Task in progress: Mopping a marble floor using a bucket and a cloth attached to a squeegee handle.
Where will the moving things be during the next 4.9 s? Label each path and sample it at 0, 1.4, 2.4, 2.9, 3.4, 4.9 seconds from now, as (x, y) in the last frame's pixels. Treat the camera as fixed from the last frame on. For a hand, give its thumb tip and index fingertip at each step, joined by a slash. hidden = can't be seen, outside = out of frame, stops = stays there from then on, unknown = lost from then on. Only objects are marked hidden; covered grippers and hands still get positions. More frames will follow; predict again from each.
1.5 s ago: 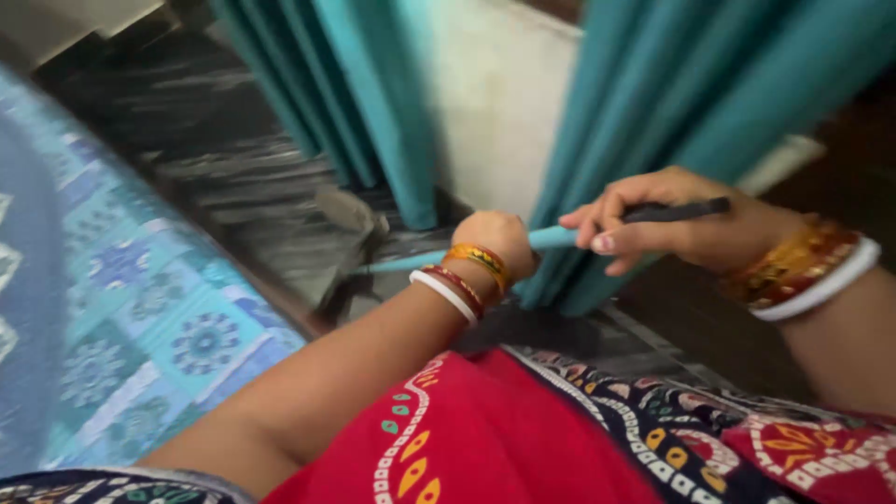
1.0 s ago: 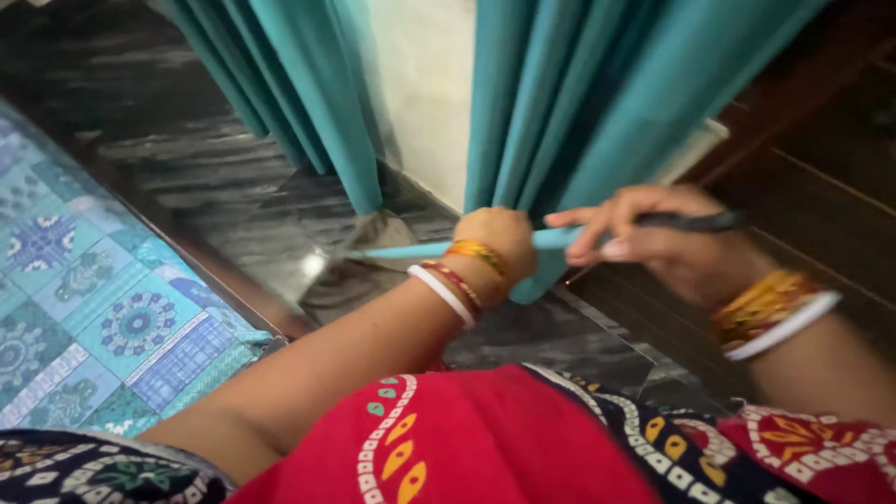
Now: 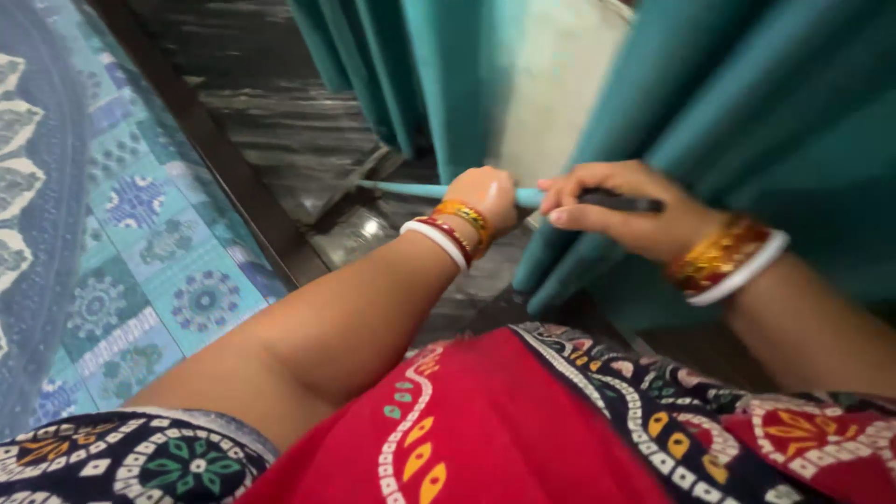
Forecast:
teal-handled squeegee mop with cloth: (431, 192) (549, 378) outside (526, 369) outside outside
left hand: (515, 208)/(503, 204) (655, 377)/(631, 364) outside (554, 379)/(548, 352) outside outside/(681, 486)
right hand: (561, 219)/(570, 224) (786, 493)/(783, 493) outside outside outside outside

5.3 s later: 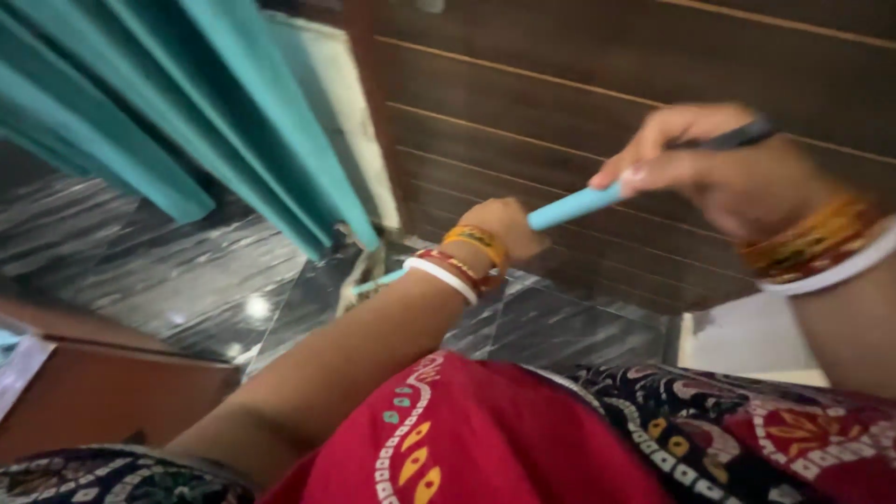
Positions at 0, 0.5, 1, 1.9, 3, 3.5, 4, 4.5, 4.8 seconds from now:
teal-handled squeegee mop with cloth: (543, 218) (531, 250) (413, 333) (748, 429) outside outside (701, 495) outside outside
left hand: (546, 241)/(520, 234) (523, 271)/(511, 266) (420, 337)/(421, 324) (716, 428)/(711, 417) outside outside (664, 477)/(669, 463) outside outside
right hand: (634, 176)/(646, 180) (621, 236)/(640, 235) (460, 377)/(471, 381) outside outside outside outside outside unknown

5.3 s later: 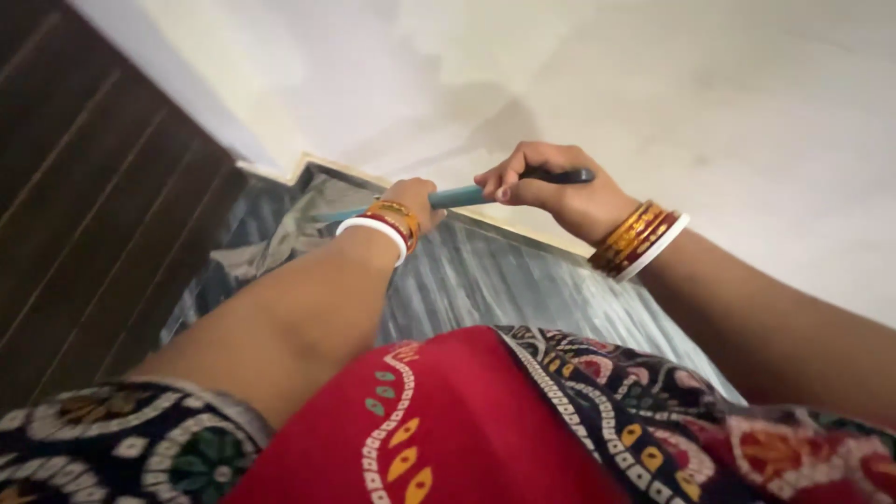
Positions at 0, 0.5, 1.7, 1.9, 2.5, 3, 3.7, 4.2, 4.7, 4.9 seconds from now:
teal-handled squeegee mop with cloth: (444, 199) (665, 328) outside outside outside outside outside outside outside outside
left hand: (447, 212)/(438, 202) (641, 335)/(637, 314) outside outside (245, 482)/(250, 464) outside outside outside outside outside
right hand: (510, 189)/(512, 189) outside outside outside outside outside outside outside outside outside

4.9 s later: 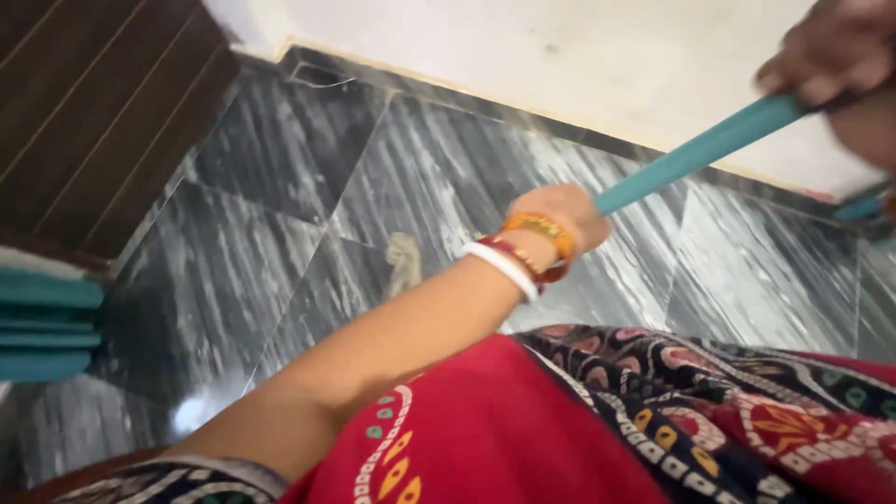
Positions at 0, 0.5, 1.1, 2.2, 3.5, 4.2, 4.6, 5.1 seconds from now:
teal-handled squeegee mop with cloth: (613, 199) (388, 267) (303, 343) (406, 273) (236, 89) (147, 168) (64, 113) (89, 192)
left hand: (593, 220)/(573, 225) (393, 283)/(388, 277) (319, 342)/(312, 337) (408, 287)/(394, 287) (269, 146)/(265, 158) (203, 225)/(209, 239) (129, 143)/(134, 171) (168, 243)/(169, 252)
right hand: (859, 46)/(872, 63) (463, 182)/(478, 195) (347, 338)/(356, 335) (481, 205)/(490, 202) outside outside outside outside

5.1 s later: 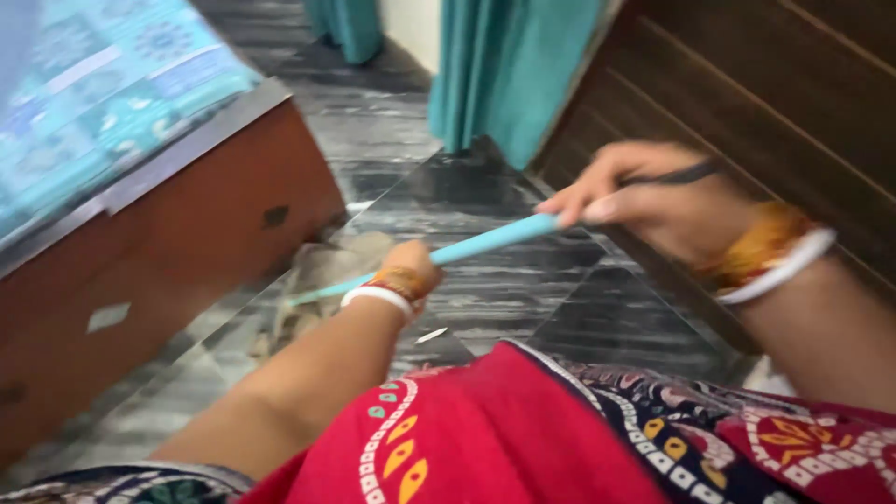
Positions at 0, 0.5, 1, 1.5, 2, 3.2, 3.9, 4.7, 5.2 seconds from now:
teal-handled squeegee mop with cloth: (444, 255) (260, 345) (239, 332) (294, 286) (507, 232) (258, 144) (89, 328) outside (329, 114)
left hand: (435, 272)/(432, 267) (285, 360)/(271, 348) (274, 344)/(259, 336) (328, 299)/(309, 308) (504, 243)/(491, 233) (300, 157)/(285, 181) (158, 340)/(124, 343) (83, 341)/(71, 356) (368, 128)/(346, 149)
right hand: (600, 210)/(602, 213) (318, 315)/(327, 309) (285, 279)/(296, 274) (359, 190)/(362, 193) (696, 123)/(704, 134) outside (82, 275)/(93, 267) outside outside

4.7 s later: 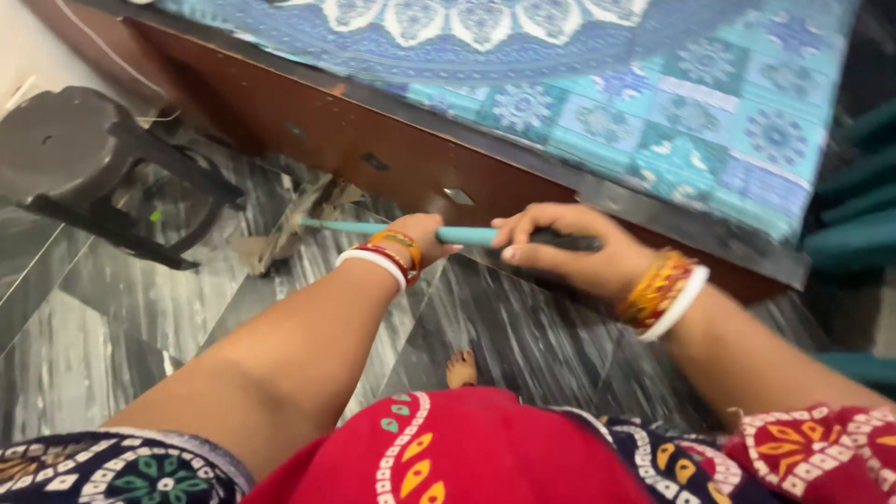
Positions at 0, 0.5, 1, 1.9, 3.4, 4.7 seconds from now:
teal-handled squeegee mop with cloth: (451, 235) outside (541, 436) outside outside outside
left hand: (459, 251)/(441, 242) (881, 499)/(806, 446) (515, 402)/(506, 382) outside outside outside
right hand: (516, 260)/(524, 261) outside outside unknown

